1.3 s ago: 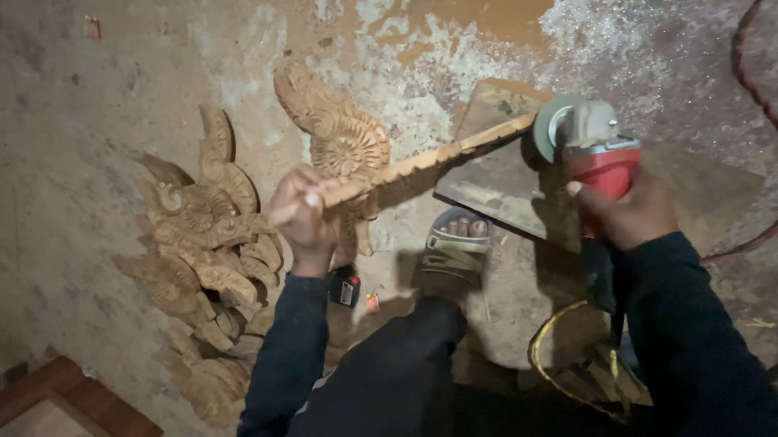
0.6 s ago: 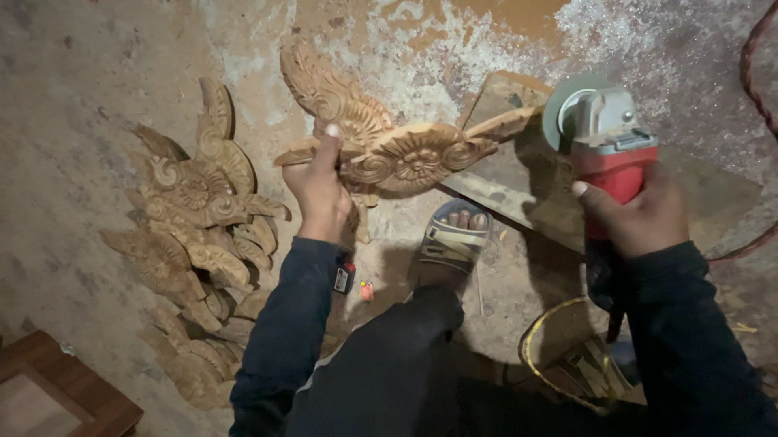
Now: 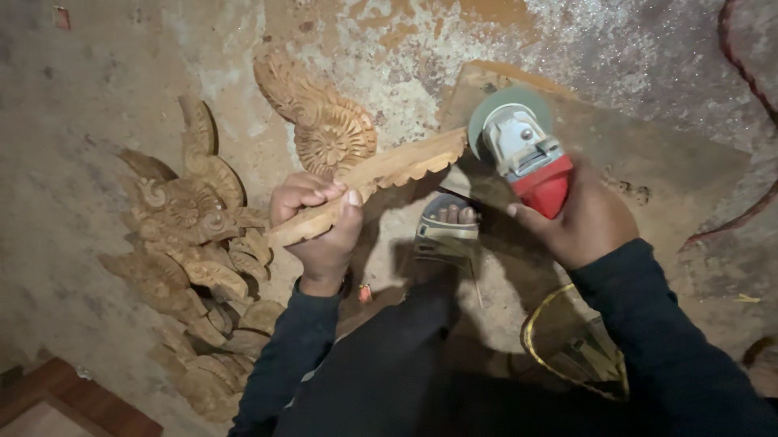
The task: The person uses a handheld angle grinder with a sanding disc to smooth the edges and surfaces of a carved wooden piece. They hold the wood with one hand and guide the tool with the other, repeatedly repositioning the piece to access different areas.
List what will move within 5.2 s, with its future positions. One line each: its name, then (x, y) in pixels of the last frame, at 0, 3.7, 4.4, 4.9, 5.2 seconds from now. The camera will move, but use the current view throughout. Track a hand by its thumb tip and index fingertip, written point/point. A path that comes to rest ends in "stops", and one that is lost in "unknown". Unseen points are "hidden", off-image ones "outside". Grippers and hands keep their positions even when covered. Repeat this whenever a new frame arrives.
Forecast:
red angle grinder: (539, 180) (642, 121) (664, 146) (646, 142) (592, 156)
carved wooden piece: (391, 170) (422, 179) (405, 176) (401, 178) (348, 176)
left hand: (352, 192)/(317, 200) (439, 159)/(432, 139) (425, 162)/(411, 143) (413, 174)/(406, 162) (379, 157)/(377, 160)
right hand: (518, 211)/(568, 152) (612, 146)/(616, 162) (630, 155)/(645, 128) (614, 157)/(634, 128) (563, 181)/(588, 145)

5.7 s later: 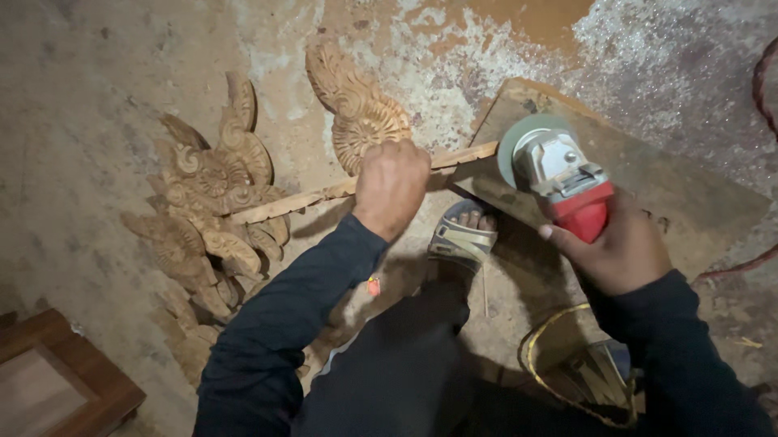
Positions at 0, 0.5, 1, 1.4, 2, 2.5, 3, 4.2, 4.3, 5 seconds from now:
red angle grinder: (576, 204) (530, 209) (572, 196) (560, 201) (571, 199) (605, 194) (557, 210) (561, 208) (571, 206) (611, 195)
carved wooden piece: (379, 183) (371, 183) (375, 177) (372, 174) (373, 171) (378, 169) (383, 159) (407, 148) (407, 148) (375, 165)
left hand: (413, 167)/(412, 166) (415, 168)/(414, 165) (414, 162)/(413, 160) (414, 163)/(413, 161) (413, 163)/(412, 160) (403, 158)/(404, 158) (402, 148)/(405, 148) (399, 146)/(409, 136) (401, 146)/(409, 136) (398, 157)/(397, 156)
right hand: (547, 233)/(584, 193) (512, 241)/(557, 188) (546, 227)/(577, 193) (532, 233)/(569, 187) (544, 229)/(575, 193) (580, 217)/(593, 201) (531, 241)/(573, 190) (544, 244)/(558, 194) (551, 242)/(560, 197) (580, 223)/(607, 192)

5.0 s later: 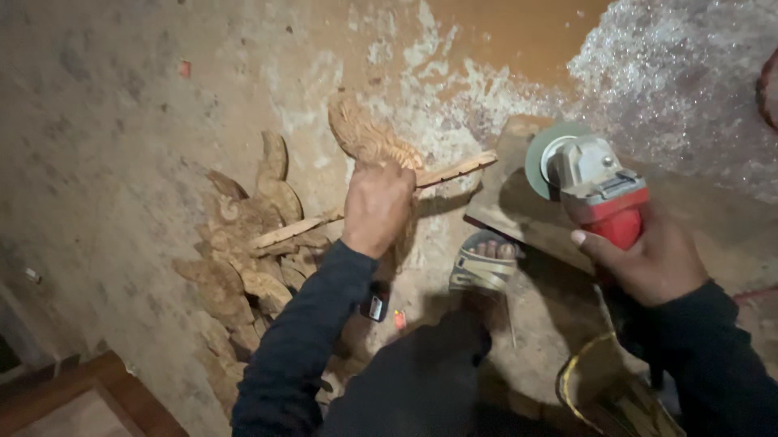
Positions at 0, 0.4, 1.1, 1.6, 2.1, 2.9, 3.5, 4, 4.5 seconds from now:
red angle grinder: (607, 210) (549, 227) (585, 216) (560, 229) (594, 207) (639, 183) (661, 179) (668, 188) (669, 184)
carved wooden piece: (382, 197) (387, 198) (391, 195) (398, 193) (402, 177) (383, 192) (420, 212) (467, 219) (463, 211)
left hand: (402, 188)/(402, 187) (407, 190)/(408, 186) (409, 186)/(410, 185) (409, 188)/(409, 187) (411, 183)/(403, 176) (364, 185)/(384, 169) (413, 162)/(429, 172) (481, 175)/(469, 170) (452, 249)/(466, 208)
right hand: (579, 239)/(605, 208) (526, 259)/(564, 209) (566, 238)/(573, 218) (542, 257)/(561, 216) (584, 229)/(580, 214) (628, 203)/(624, 200) (652, 198)/(650, 181) (652, 197)/(649, 187) (654, 196)/(648, 188)

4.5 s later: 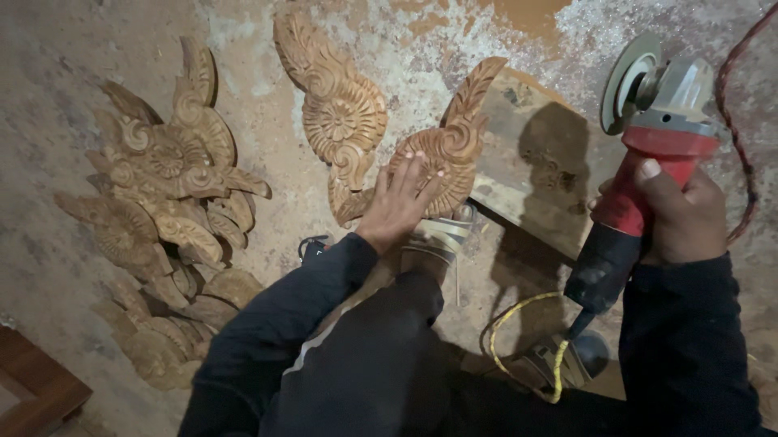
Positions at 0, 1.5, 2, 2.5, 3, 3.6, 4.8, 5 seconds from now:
red angle grinder: (661, 155) (620, 173) (565, 185) (537, 187) (539, 191) (559, 180) (538, 186) (544, 188)
carved wooden piece: (435, 170) (421, 134) (430, 149) (438, 150) (438, 153) (439, 156) (424, 163) (426, 163)
left hand: (421, 210)/(440, 167) (422, 145)/(411, 131) (431, 162)/(425, 145) (437, 170)/(429, 148) (440, 170)/(430, 149) (436, 170)/(425, 154) (413, 181)/(400, 165) (415, 181)/(399, 165)
right hand: (647, 167)/(636, 158) (585, 191)/(614, 160) (535, 212)/(588, 161) (514, 218)/(570, 160) (514, 219)/(568, 163) (539, 204)/(556, 189) (517, 218)/(547, 181) (523, 218)/(561, 186)

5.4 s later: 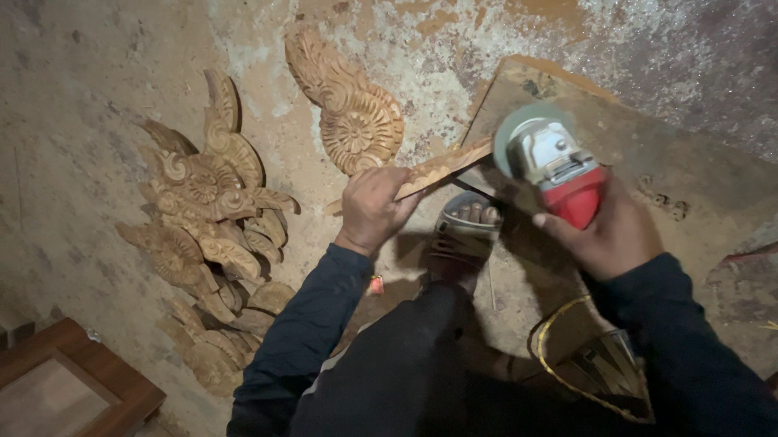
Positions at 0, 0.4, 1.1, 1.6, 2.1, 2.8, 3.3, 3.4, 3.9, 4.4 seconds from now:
red angle grinder: (569, 188) (531, 204) (560, 189) (601, 174) (559, 181) (568, 180) (616, 170) (620, 168) (555, 181) (571, 178)
carved wooden piece: (433, 170) (432, 171) (432, 172) (448, 169) (448, 171) (447, 172) (443, 171) stops
right hand: (539, 222)/(580, 178) (512, 239)/(547, 186) (538, 222)/(580, 186) (568, 202)/(611, 170) (536, 214)/(585, 169) (549, 213)/(598, 170) (586, 203)/(637, 177) (587, 202)/(633, 176) (532, 212)/(580, 166) (547, 208)/(599, 167)

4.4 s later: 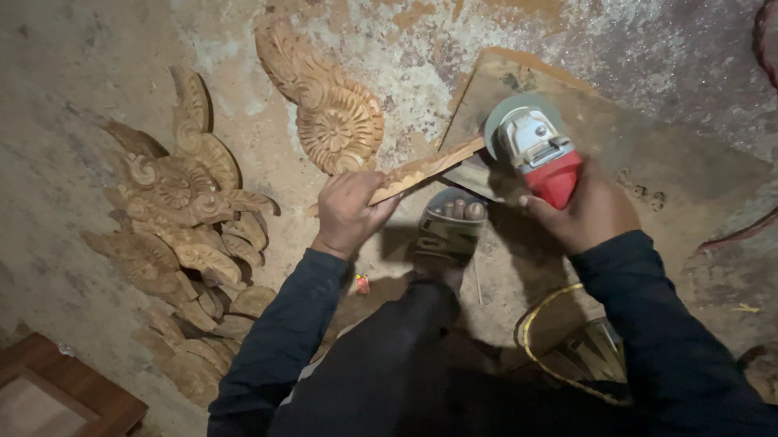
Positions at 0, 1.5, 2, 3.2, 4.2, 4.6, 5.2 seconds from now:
red angle grinder: (550, 171) (660, 160) (670, 154) outside (740, 386) (639, 330) (614, 313)
carved wooden piece: (419, 171) (425, 127) (398, 119) (486, 122) (383, 249) (409, 241) (438, 254)
left hand: (396, 194)/(384, 180) (405, 176)/(393, 136) (388, 187)/(383, 164) (447, 170)/(448, 165) (341, 257)/(332, 261) (336, 257)/(333, 257) (360, 273)/(358, 278)
right hand: (527, 202)/(576, 160) (621, 170)/(647, 146) (634, 174)/(657, 152) outside (634, 393)/(765, 357) (561, 360)/(671, 312) (547, 346)/(672, 289)

